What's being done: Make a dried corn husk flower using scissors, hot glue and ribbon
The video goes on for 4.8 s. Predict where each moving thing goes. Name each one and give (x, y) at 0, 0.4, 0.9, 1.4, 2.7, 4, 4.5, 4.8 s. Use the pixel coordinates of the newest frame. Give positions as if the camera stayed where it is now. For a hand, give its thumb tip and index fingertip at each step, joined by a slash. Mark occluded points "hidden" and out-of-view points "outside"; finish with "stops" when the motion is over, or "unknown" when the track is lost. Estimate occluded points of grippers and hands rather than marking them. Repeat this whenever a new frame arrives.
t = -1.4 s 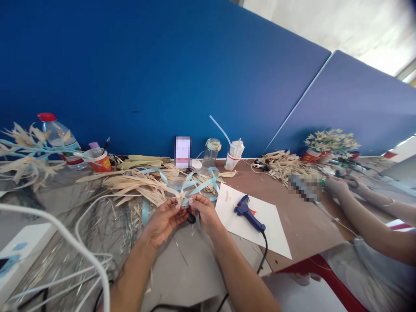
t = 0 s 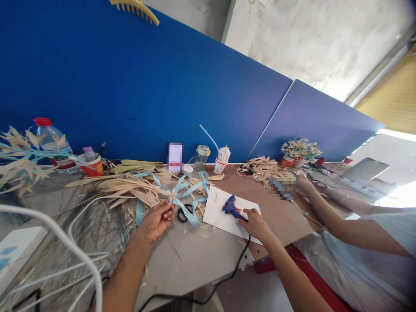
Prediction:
blue hot glue gun: (233, 210) (233, 210) (239, 202) (247, 201) (196, 211) (194, 213) (195, 213) (206, 211)
light blue ribbon: (187, 211) (187, 210) (187, 211) (188, 212) (185, 198) (183, 197) (183, 198) (188, 210)
right hand: (239, 219)/(242, 212) (239, 221)/(241, 217) (244, 212)/(243, 212) (238, 207)/(234, 216) (192, 219)/(192, 220) (190, 221)/(190, 222) (191, 221)/(191, 221) (200, 219)/(200, 222)

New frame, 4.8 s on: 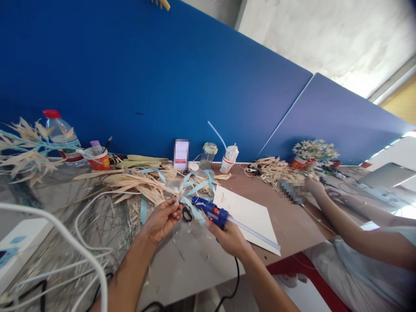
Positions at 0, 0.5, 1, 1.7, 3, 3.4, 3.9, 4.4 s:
blue hot glue gun: (213, 213) (236, 206) (235, 214) stops
light blue ribbon: (193, 210) (193, 211) (191, 210) (186, 198) (185, 199) (184, 199) (188, 200) (186, 203)
right hand: (206, 221)/(206, 224) (232, 210)/(235, 215) (236, 223)/(240, 216) (180, 201)/(183, 202) (182, 202)/(181, 202) (182, 200)/(180, 201) (185, 199)/(183, 201) (181, 206)/(181, 208)

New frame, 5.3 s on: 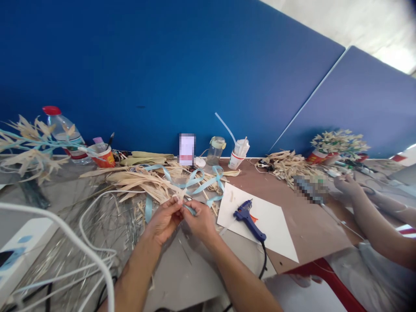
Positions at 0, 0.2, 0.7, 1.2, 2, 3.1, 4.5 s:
right hand: (184, 208)/(178, 211) (185, 205)/(183, 210) (183, 205)/(186, 212) (182, 208)/(185, 212) (184, 209)/(187, 210) (182, 213)/(189, 214) (186, 213)/(192, 217)

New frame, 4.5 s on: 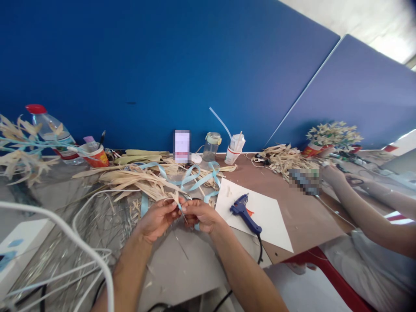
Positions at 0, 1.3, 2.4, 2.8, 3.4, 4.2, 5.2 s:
blue hot glue gun: (242, 210) (242, 210) (242, 210) (242, 210) (242, 210) (241, 210) (225, 221)
light blue ribbon: (182, 210) (180, 207) (181, 208) (181, 209) (187, 205) (194, 208) (193, 207)
left hand: (180, 204)/(181, 202) (185, 204)/(180, 207) (183, 207)/(177, 211) (180, 205)/(175, 208) (180, 201)/(175, 203) (183, 206)/(178, 206) (181, 206)/(178, 206)
right hand: (181, 210)/(187, 213) (176, 207)/(180, 211) (176, 211)/(181, 212) (181, 210)/(183, 211) (190, 207)/(187, 207) (245, 223)/(246, 215) (222, 229)/(214, 227)

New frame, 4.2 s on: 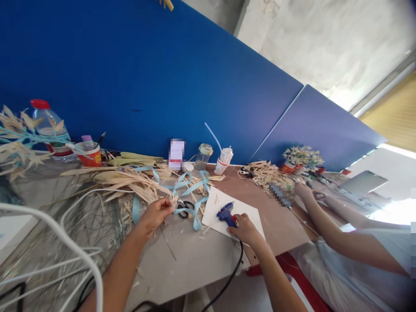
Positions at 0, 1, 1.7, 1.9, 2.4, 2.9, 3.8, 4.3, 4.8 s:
blue hot glue gun: (228, 216) (214, 220) (196, 227) (194, 226) (195, 226) (196, 225) (198, 231) (235, 218) (234, 221)
right hand: (230, 229)/(232, 221) (212, 228)/(204, 228) (191, 235)/(188, 234) (188, 235)/(187, 235) (189, 235)/(187, 238) (190, 234)/(191, 240) (193, 239)/(192, 244) (236, 226)/(236, 225) (181, 201)/(181, 214)

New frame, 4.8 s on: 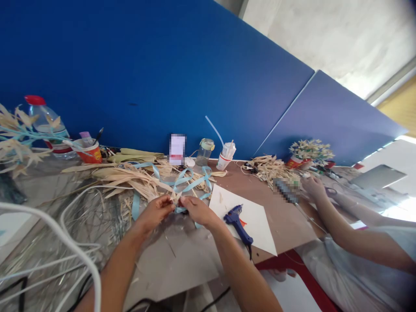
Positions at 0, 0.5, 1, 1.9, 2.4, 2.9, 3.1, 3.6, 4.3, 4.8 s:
right hand: (179, 198)/(180, 211) (176, 209)/(177, 212) (173, 213)/(171, 211) (177, 202)/(181, 208) (172, 209)/(177, 212) (177, 208)/(182, 209) (175, 208)/(182, 210) (173, 211)/(180, 212) (175, 209)/(177, 211) (187, 202)/(185, 196)

